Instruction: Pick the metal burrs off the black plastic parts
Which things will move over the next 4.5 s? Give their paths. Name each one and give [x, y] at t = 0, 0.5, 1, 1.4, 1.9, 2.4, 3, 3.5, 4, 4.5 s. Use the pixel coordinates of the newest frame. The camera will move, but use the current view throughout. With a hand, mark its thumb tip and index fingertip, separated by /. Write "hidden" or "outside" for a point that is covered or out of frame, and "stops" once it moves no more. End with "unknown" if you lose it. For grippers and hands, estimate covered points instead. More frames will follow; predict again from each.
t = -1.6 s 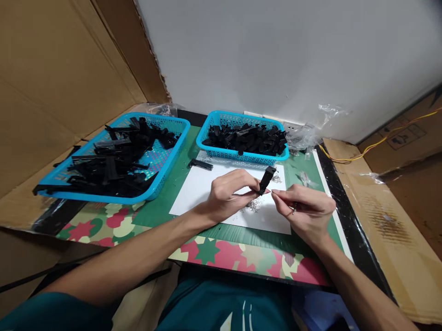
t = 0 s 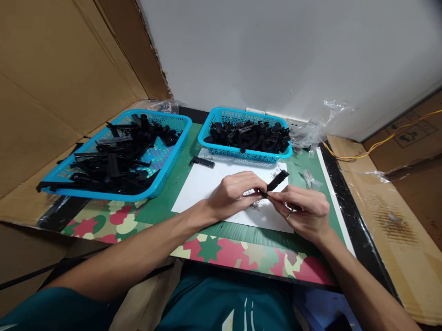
long black plastic part: [276, 182] [276, 184] [271, 185] [271, 187] [270, 187] [270, 186] [264, 166] [265, 167] [274, 169] [335, 135]
left hand: [266, 194]/[268, 196] [272, 193]/[270, 184] [266, 187]/[265, 182] [267, 190]/[268, 186] [268, 190]/[267, 189] [267, 185]/[268, 185] [260, 172]/[259, 169] [263, 173]/[267, 173] [268, 170]/[272, 179] [328, 141]/[323, 147]
right hand: [276, 198]/[267, 200] [280, 189]/[275, 186] [289, 178]/[281, 178] [276, 171]/[274, 182] [274, 174]/[274, 185] [281, 172]/[277, 181] [285, 177]/[285, 180] stops

